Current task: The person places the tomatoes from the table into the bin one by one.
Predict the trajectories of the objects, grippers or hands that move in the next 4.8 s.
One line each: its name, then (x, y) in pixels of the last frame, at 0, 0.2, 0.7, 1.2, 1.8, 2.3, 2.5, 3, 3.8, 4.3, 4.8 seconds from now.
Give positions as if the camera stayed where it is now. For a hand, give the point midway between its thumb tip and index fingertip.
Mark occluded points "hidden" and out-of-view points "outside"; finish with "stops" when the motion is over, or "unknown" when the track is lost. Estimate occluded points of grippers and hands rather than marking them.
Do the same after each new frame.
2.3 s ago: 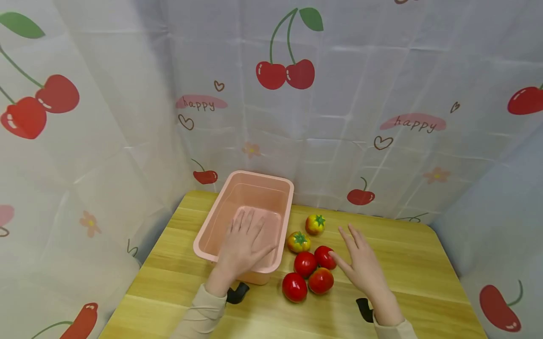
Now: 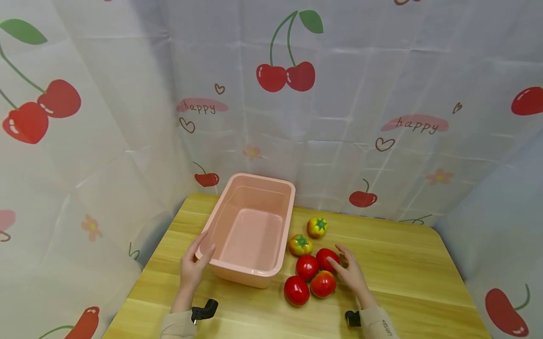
red toy tomato with yellow-green top: (327, 260) (328, 259) (330, 259) (332, 245) (322, 235) (307, 230) (300, 229) (287, 230) (273, 238) (247, 261) (247, 261)
right hand: (334, 252) (334, 252) (335, 253) (338, 240) (328, 230) (314, 225) (308, 224) (293, 225) (276, 232) (282, 234) (294, 236)

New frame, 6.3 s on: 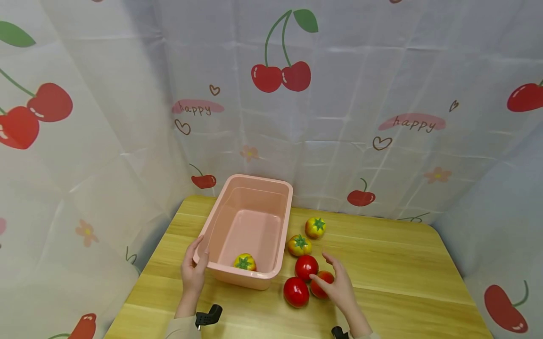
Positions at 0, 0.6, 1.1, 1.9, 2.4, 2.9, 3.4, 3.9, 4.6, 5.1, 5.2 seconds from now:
red toy tomato with yellow-green top: (322, 284) (322, 284) (324, 276) (319, 258) (311, 249) (299, 243) (287, 241) (275, 244) (233, 244) stops
right hand: (319, 264) (319, 277) (321, 269) (317, 252) (309, 243) (297, 238) (285, 237) (272, 238) (270, 241) (281, 240) (284, 240)

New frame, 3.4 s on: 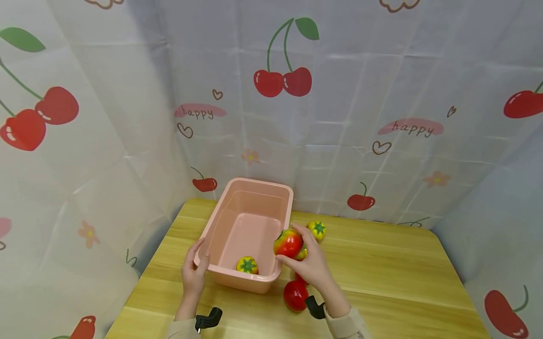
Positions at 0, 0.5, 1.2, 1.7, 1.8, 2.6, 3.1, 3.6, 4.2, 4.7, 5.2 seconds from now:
red toy tomato with yellow-green top: (288, 244) (276, 247) (233, 247) stops
red toy tomato with yellow-green top: (300, 278) (300, 278) (300, 278) (300, 278) (300, 278) (300, 278) (300, 278) (300, 278) (300, 278) (309, 267) (310, 266)
right hand: (285, 239) (273, 241) (271, 243) (282, 243) (285, 243) (303, 254) (310, 261) (314, 270) (315, 276) (313, 271) (309, 269)

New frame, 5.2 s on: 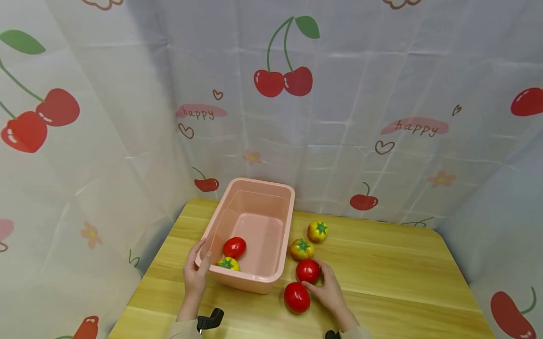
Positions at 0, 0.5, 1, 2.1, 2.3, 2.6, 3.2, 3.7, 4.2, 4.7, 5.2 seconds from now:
red toy tomato with yellow-green top: (308, 271) (310, 267) (308, 257) (305, 243) (303, 241) (297, 240) (285, 239) (278, 242) (272, 246) (248, 267) (248, 267)
right hand: (311, 269) (313, 265) (311, 258) (309, 243) (307, 241) (302, 240) (291, 238) (285, 240) (283, 243) (286, 242) (293, 245)

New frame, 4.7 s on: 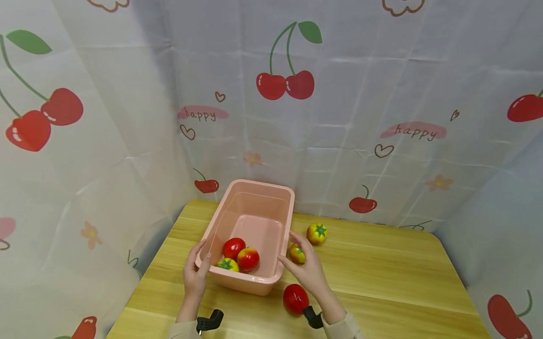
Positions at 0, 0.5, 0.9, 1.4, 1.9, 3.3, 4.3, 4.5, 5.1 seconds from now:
red toy tomato with yellow-green top: (295, 299) (295, 299) (295, 299) (295, 299) (295, 299) (295, 299) (299, 289) (301, 284) (305, 275)
right hand: (287, 244) (293, 247) (297, 251) (299, 258) (299, 267) (294, 285) (296, 283) (298, 278) (303, 267)

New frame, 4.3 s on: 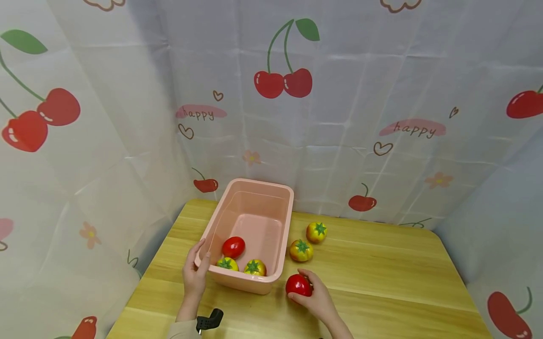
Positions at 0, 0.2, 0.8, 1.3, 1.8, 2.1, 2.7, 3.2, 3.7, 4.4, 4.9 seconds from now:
red toy tomato with yellow-green top: (299, 287) (301, 283) (304, 273) (304, 264) (300, 256) (297, 252) (286, 249) (277, 247) (260, 255) (260, 250) (260, 250)
right hand: (296, 281) (298, 277) (303, 265) (304, 256) (300, 250) (297, 245) (286, 242) (278, 240) (271, 243) (283, 238) (295, 233)

